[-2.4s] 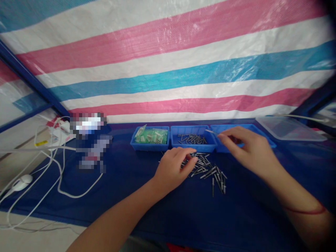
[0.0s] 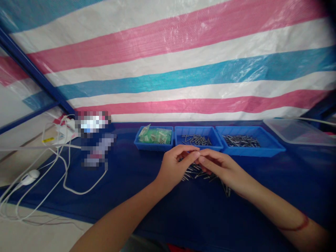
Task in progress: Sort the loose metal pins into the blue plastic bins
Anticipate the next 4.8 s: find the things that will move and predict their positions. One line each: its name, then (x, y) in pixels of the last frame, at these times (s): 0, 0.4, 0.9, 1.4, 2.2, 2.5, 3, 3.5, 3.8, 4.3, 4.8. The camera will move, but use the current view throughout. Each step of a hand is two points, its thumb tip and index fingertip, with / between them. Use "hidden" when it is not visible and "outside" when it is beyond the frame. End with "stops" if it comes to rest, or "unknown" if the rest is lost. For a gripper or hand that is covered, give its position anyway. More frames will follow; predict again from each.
metal pin: hidden hidden hidden hidden hidden (200, 155) (202, 161) (214, 140) hidden hidden hidden
left hand: (198, 154)/(200, 151) (196, 154)/(198, 151) (191, 157)/(193, 155) (201, 176)/(201, 164) (197, 162)/(196, 163) (196, 159)/(197, 160) (207, 167)/(209, 171) (204, 164)/(200, 155) (205, 172)/(205, 171) (216, 184)/(221, 184) (202, 158)/(203, 159)
right hand: (197, 159)/(194, 161) (204, 154)/(202, 152) (236, 131)/(236, 134) (230, 134)/(232, 134) (204, 163)/(203, 160) (204, 157)/(202, 157) (204, 163)/(204, 162) (222, 147)/(220, 148) (244, 136)/(246, 142) (227, 141)/(224, 140) (210, 160)/(204, 156)

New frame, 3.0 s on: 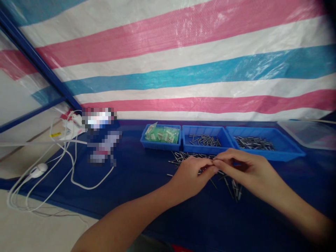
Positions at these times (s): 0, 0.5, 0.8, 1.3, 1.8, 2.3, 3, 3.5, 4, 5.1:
metal pin: (214, 162) (226, 140) hidden hidden hidden hidden hidden hidden hidden hidden
metal pin: hidden hidden hidden hidden (215, 156) (218, 161) (235, 136) hidden hidden hidden
pile of loose metal pins: (213, 171) (213, 171) (213, 171) (213, 171) (213, 171) (213, 171) (213, 171) (213, 171) (209, 164) (216, 165)
left hand: (219, 168)/(220, 173) (216, 166)/(211, 155) (216, 174)/(216, 172) (228, 187)/(232, 187) (214, 159)/(214, 160) (220, 166)/(221, 169) (217, 161)/(213, 154) (203, 174)/(201, 172) (169, 178)/(173, 170) (215, 183)/(211, 160)
right hand: (216, 164)/(215, 164) (236, 148)/(233, 149) (259, 138)/(261, 143) (241, 142)/(237, 141) (222, 162)/(216, 157) (221, 161)/(218, 161) (248, 145)/(247, 147) (252, 168)/(254, 169) (237, 180)/(236, 178) (217, 176)/(213, 170)

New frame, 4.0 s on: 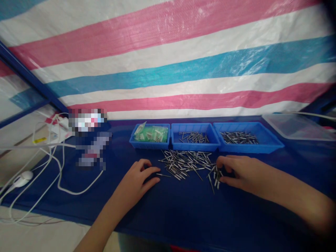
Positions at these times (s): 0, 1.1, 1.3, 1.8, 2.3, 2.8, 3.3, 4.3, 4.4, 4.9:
pile of loose metal pins: (191, 164) (196, 165) (197, 166) (195, 166) (195, 166) (195, 166) (195, 166) (197, 163) (197, 163) (194, 161)
left hand: (158, 179)/(161, 171) (201, 180)/(197, 158) (205, 181)/(198, 156) (200, 174)/(196, 157) (203, 174)/(202, 172) (203, 175)/(203, 173) (203, 173)/(199, 171) (200, 190)/(209, 180) (201, 188)/(207, 178) (200, 185)/(206, 178)
right hand: (222, 176)/(222, 174) (204, 173)/(200, 168) (202, 171)/(203, 172) (204, 163)/(201, 164) (201, 170)/(199, 168) (202, 170)/(202, 174) (209, 172)/(207, 175) (221, 176)/(214, 174) (217, 181)/(208, 177) (211, 175)/(207, 179)

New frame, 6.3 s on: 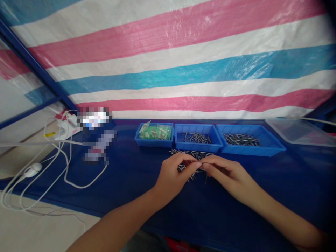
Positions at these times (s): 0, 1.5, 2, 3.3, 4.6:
left hand: (198, 165)/(198, 164) (199, 177)/(205, 176) (202, 176)/(202, 165) (204, 171)/(201, 166) (203, 181)/(196, 160)
right hand: (203, 167)/(197, 168) (210, 179)/(201, 180) (209, 168)/(202, 166) (208, 170)/(204, 166) (203, 176)/(196, 172)

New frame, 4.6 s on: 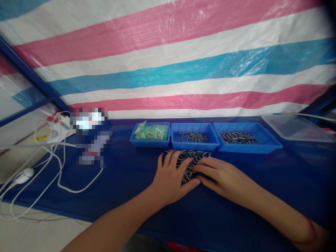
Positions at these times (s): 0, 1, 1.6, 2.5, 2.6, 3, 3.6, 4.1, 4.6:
metal pin: hidden hidden hidden hidden hidden hidden (193, 163) (200, 164) (192, 163)
left hand: (199, 182)/(193, 160) (196, 169)/(197, 168) (198, 170)/(198, 166) (194, 176)/(196, 173) (195, 175)/(195, 172) (195, 174)/(194, 172) (189, 161)/(191, 162) (200, 172)/(204, 164) (196, 167)/(193, 165)
right hand: (200, 177)/(192, 173) (201, 166)/(200, 164) (204, 169)/(198, 166) (224, 143)/(221, 140) (219, 147)/(216, 145) (207, 160)/(204, 162) (199, 169)/(195, 170) (203, 165)/(204, 165) (203, 167)/(199, 167)

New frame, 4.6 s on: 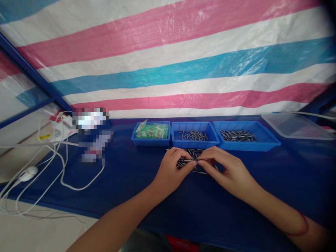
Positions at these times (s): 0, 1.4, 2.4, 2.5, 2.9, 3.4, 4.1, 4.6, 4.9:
metal pin: hidden hidden (206, 161) (204, 161) (204, 152) hidden hidden hidden hidden
left hand: (195, 164)/(193, 162) (211, 173)/(207, 166) (211, 168)/(209, 166) (209, 167)/(209, 167) (205, 163)/(202, 154) (201, 166)/(204, 163) (193, 163)/(197, 160) (195, 164)/(199, 160) (205, 168)/(200, 161)
right hand: (202, 164)/(199, 164) (218, 175)/(222, 179) (209, 165)/(207, 164) (209, 165)/(205, 164) (217, 155)/(214, 154) (220, 150)/(218, 149) (202, 171)/(198, 173) (205, 169)/(201, 172) (206, 160)/(201, 157)

